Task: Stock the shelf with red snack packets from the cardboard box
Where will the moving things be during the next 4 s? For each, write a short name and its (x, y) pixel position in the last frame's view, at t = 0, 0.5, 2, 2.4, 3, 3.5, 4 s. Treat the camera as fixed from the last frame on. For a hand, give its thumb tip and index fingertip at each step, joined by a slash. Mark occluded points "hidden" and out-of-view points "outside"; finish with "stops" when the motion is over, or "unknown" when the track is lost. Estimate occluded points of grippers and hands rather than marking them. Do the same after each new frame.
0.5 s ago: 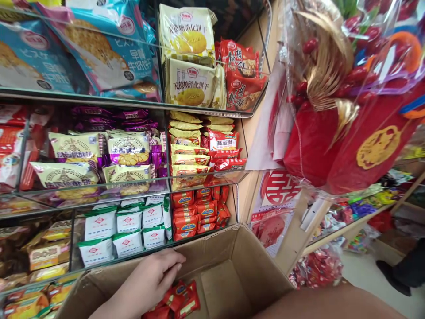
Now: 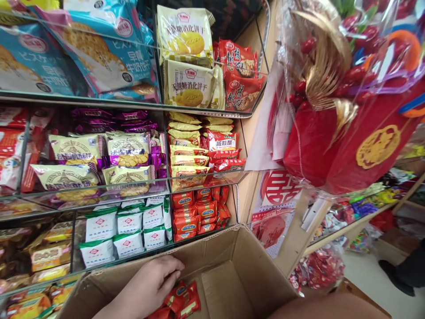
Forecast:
red snack packet: hidden hidden (219, 230) (218, 197) (211, 195) (214, 193) hidden
left hand: (179, 270)/(187, 272) (181, 261)/(189, 260) (186, 249)/(198, 234) (211, 201)/(208, 195) (206, 207)/(201, 197) (209, 210)/(205, 204) (204, 217)/(202, 199)

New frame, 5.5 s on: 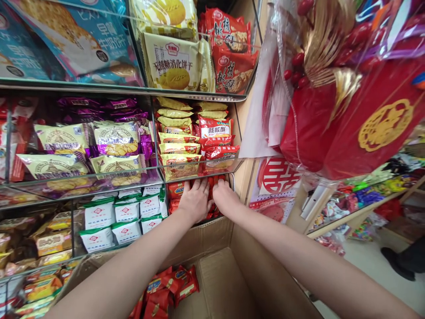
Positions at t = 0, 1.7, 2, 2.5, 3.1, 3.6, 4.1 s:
red snack packet: hidden (178, 309) (183, 258) (183, 241) (191, 228) (196, 191) (180, 190)
left hand: (213, 199)/(211, 184) (175, 258)/(183, 267) (181, 261)/(187, 246) (183, 245)/(182, 234) (189, 238)/(184, 217) (170, 223)/(173, 212) (181, 222)/(181, 201)
right hand: (218, 193)/(217, 190) outside/(179, 301) (185, 233)/(189, 246) (188, 243)/(189, 238) (194, 239)/(195, 224) (196, 200)/(199, 192) (187, 196)/(188, 193)

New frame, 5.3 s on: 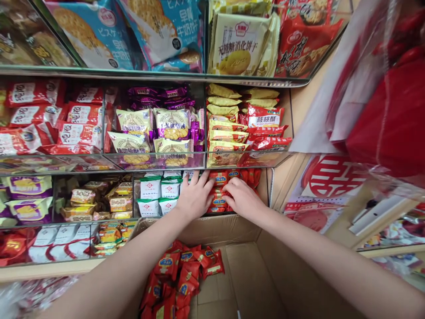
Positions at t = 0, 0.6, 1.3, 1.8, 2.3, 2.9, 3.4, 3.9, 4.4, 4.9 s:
red snack packet: (201, 257) (202, 248) (223, 188) (210, 202) (215, 203) (218, 203) (219, 196) (218, 200) stops
left hand: (215, 193)/(216, 179) (212, 195)/(217, 180) (201, 193)/(209, 184) (213, 199)/(212, 196) (208, 205)/(214, 195) (210, 200)/(217, 191) (220, 197)/(220, 179) (218, 198)/(216, 181) (218, 199)/(217, 184) (219, 236)/(218, 237)
right hand: (223, 198)/(222, 196) (209, 251)/(206, 247) (228, 188)/(230, 187) (219, 209)/(214, 199) (220, 207)/(217, 188) (223, 204)/(223, 195) (221, 202)/(223, 185) (221, 204)/(221, 184) (230, 192)/(231, 188) (218, 289)/(211, 270)

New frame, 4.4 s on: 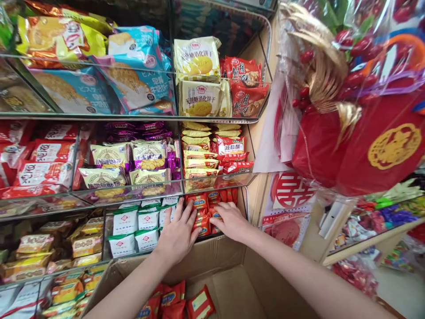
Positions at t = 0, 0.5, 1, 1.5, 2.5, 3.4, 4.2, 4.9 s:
red snack packet: (201, 304) (195, 314) (205, 305) (201, 258) (208, 218) (203, 210) (200, 211) (200, 212)
left hand: (200, 226)/(198, 211) (202, 269)/(202, 270) (190, 260)/(193, 259) (193, 254)/(204, 244) (194, 236)/(194, 229) (214, 245)/(212, 221) (217, 237)/(209, 216) (209, 254)/(205, 228)
right hand: (211, 218)/(213, 212) outside/(198, 314) (215, 309)/(205, 294) (203, 270)/(205, 254) (215, 228)/(206, 215) (208, 203)/(203, 200) (192, 190)/(194, 192) (202, 213)/(204, 205)

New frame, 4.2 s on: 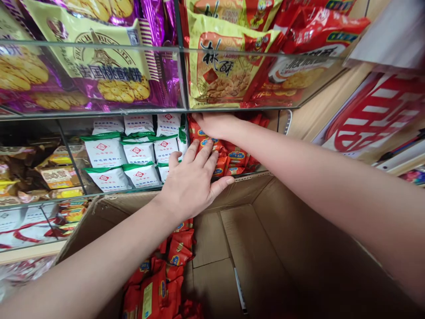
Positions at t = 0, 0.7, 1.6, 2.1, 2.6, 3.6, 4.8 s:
red snack packet: hidden hidden hidden hidden hidden (183, 258) (230, 168)
left hand: (232, 178)/(220, 152) (218, 196)/(214, 166) (214, 197)/(214, 166) unknown
right hand: (193, 113)/(196, 120) (209, 148)/(212, 137) (208, 109)/(209, 112) unknown

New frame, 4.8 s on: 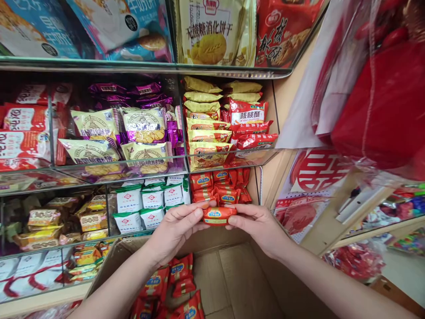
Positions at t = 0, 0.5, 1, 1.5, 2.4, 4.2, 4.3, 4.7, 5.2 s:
red snack packet: (218, 215) (218, 218) (225, 217) (203, 186) stops
red snack packet: hidden hidden hidden hidden hidden hidden hidden (203, 255) (213, 233)
left hand: (202, 212)/(210, 206) (215, 226)/(215, 207) (220, 224)/(212, 219) (215, 225)/(212, 202) (218, 217)/(211, 200) (201, 224)/(211, 211) (201, 224)/(211, 211) (196, 214)/(206, 205) (200, 207)/(195, 223)
right hand: (229, 220)/(221, 208) (235, 211)/(231, 196) (229, 221)/(227, 209) (213, 190)/(205, 184) (215, 195)/(211, 187) unknown

